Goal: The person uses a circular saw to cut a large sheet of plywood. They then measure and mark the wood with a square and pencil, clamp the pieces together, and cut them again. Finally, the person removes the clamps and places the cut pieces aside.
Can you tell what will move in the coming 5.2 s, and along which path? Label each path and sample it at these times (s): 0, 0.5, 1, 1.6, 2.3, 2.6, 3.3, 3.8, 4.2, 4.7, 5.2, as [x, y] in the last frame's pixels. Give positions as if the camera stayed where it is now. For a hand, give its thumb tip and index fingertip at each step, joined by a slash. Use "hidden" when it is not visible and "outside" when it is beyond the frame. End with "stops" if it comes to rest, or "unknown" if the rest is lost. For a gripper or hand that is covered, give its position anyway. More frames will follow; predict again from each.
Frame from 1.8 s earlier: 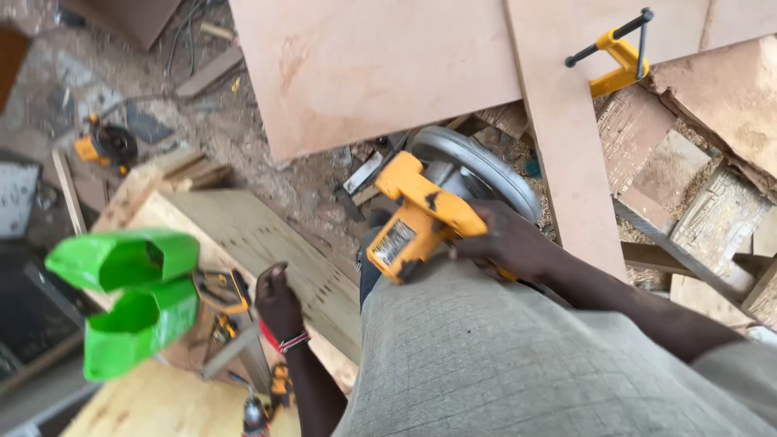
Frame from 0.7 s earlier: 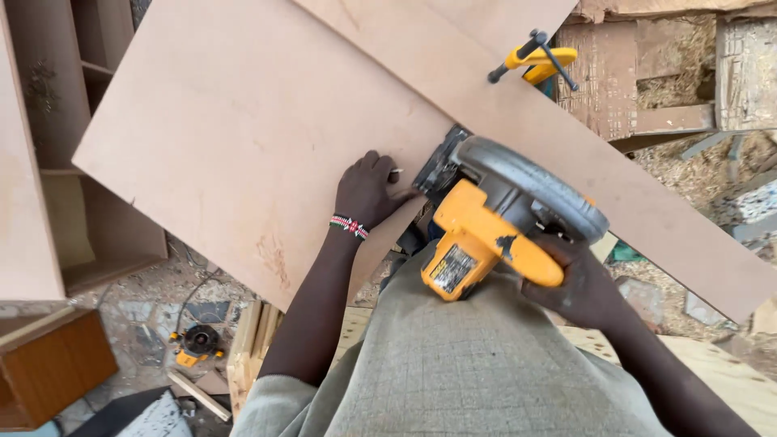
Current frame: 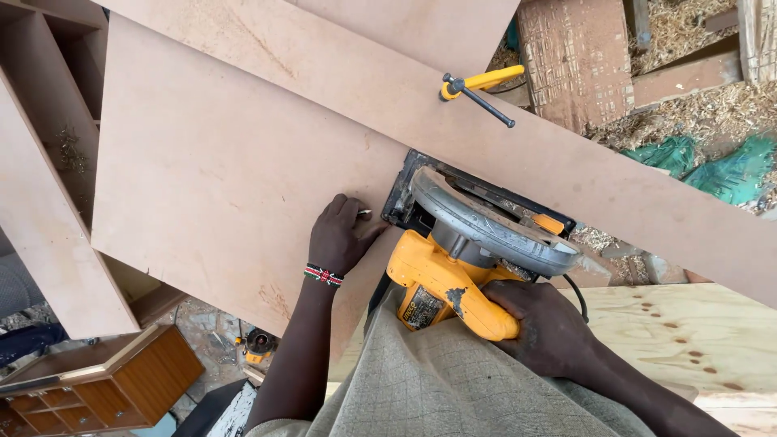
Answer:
yellow circular saw: [471, 249] [437, 240] [411, 235] [354, 217] [206, 208] [183, 201] [195, 175] [124, 159] [13, 143] outside outside
rectangular plywood panel: [237, 170] [237, 170] [237, 170] [237, 170] [237, 170] [237, 170] [237, 170] [237, 170] [237, 170] [237, 170] [261, 223]
short pencil: [364, 212] [365, 219] [111, 158] [114, 159] [120, 157] [123, 155] [107, 163] [110, 165] [115, 163] [116, 160] [116, 157]
left hand: [385, 223]/[362, 216] [365, 222]/[364, 218] [111, 164]/[96, 146] [116, 164]/[114, 155] [123, 163]/[117, 153] [127, 163]/[122, 153] [109, 167]/[114, 158] [114, 165]/[117, 157] [117, 167]/[118, 153] stops
right hand: [479, 333]/[475, 305] [454, 320]/[455, 301] [450, 321]/[450, 301] [405, 300]/[404, 281] [305, 253]/[309, 255] [286, 244]/[296, 246] [263, 238]/[254, 225] [201, 209]/[199, 201] [132, 176]/[128, 169] [47, 143]/[46, 131] [4, 130]/outside

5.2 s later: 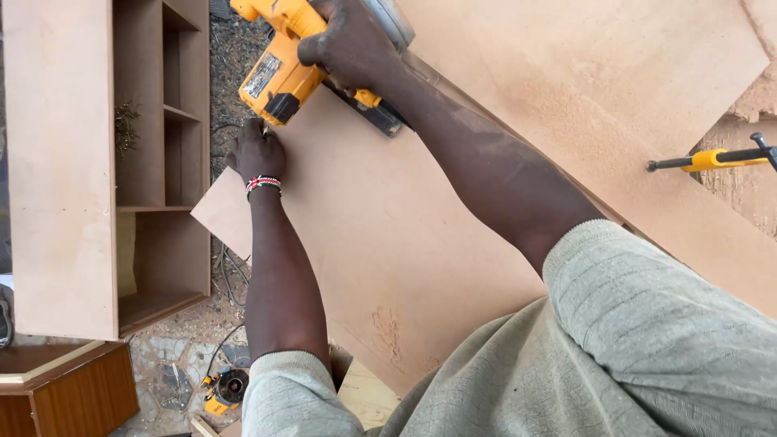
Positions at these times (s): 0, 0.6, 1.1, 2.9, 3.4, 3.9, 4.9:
yellow circular saw: [310, 51] [273, 51] [354, 202] outside outside hidden hidden
rectangular plywood panel: [370, 237] [369, 258] [304, 280] hidden hidden [288, 269] [460, 92]
short pencil: [266, 130] [274, 127] [176, 219] hidden hidden hidden hidden
left hand: [267, 141]/[266, 128] [273, 138]/[278, 124] [177, 227]/[173, 227] unknown
right hand: [306, 55]/[292, 32] [279, 40]/[275, 16] [320, 148]/[312, 118] outside [542, 339]/[492, 313] [449, 173]/[440, 172] [664, 30]/[668, 7]

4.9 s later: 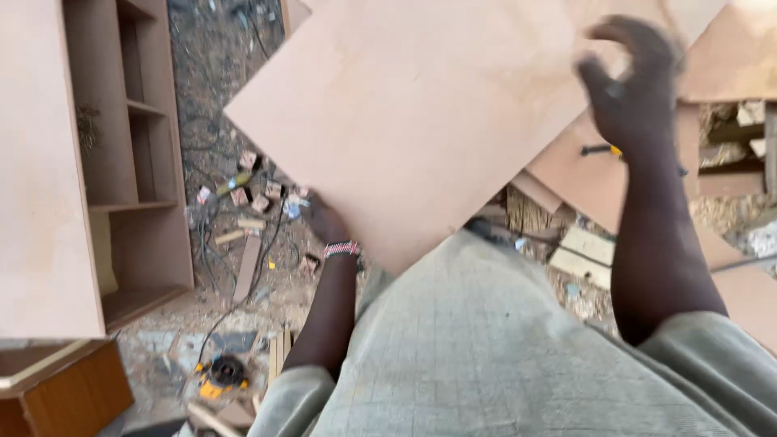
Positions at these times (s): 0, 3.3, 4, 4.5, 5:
rectangular plywood panel: [419, 103] hidden [506, 138] stops
try square with red handle: hidden outside [503, 367] [512, 328] [464, 207]
left hand: [306, 194]/[312, 186] outside [536, 383]/[502, 347] [571, 356]/[525, 316] [472, 262]/[452, 242]
right hand: [588, 57]/[592, 35] [580, 420]/[572, 411] [537, 385]/[509, 365] [571, 307]/[536, 286] [525, 210]/[512, 214]

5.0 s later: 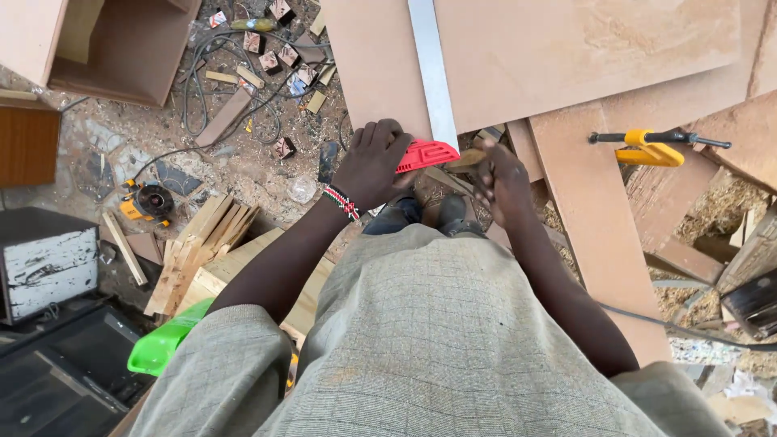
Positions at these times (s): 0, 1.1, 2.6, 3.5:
try square with red handle: [437, 109] [438, 105] [436, 98] [436, 88]
left hand: [414, 171]/[407, 139] [416, 165]/[425, 127] stops
right hand: [491, 146]/[477, 147] [453, 140]/[451, 139] [460, 105]/[459, 99] outside

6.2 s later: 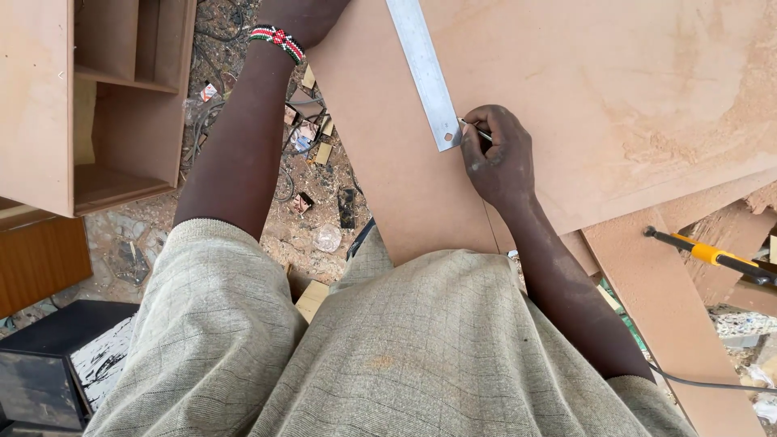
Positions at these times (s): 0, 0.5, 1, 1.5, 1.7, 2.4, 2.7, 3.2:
rectangular plywood panel: [546, 103] [546, 103] [546, 103] [546, 103] [546, 103] [546, 103] [535, 38] [524, 45]
try square with red handle: hidden hidden [416, 30] [416, 22] [409, 5] [530, 23] outside outside
short pencil: [476, 130] [472, 116] [487, 139] [501, 162] [507, 171] [685, 144] [773, 131] outside
right hand: [470, 124]/[467, 119] [468, 111]/[463, 111] outside [443, 82]/[456, 89] [504, 166]/[501, 176] [652, 230]/[697, 241] outside outside

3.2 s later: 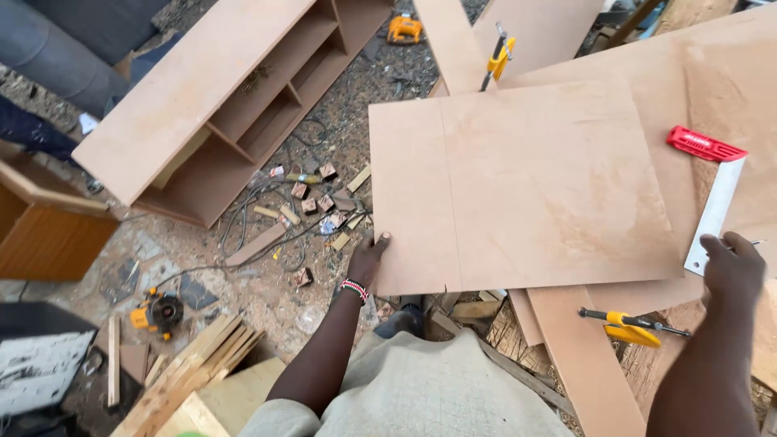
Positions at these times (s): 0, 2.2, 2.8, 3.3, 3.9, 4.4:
rectangular plywood panel: [516, 188] [483, 205] [486, 204] [522, 199] stops
try square with red handle: [721, 182] [707, 200] stops
short pencil: [755, 243] hidden hidden [534, 70] hidden hidden
yellow C-clamp: [629, 329] [689, 268] [700, 253] stops
left hand: [388, 234]/[390, 230] [380, 268]/[379, 289] [389, 267]/[372, 305] [503, 88]/[515, 53] [514, 67]/[496, 53] unknown
right hand: [702, 242]/[716, 236] [719, 256]/[717, 259] [644, 197]/[672, 183] [504, 92]/[522, 66] [506, 78]/[506, 72] [503, 75]/[506, 69]

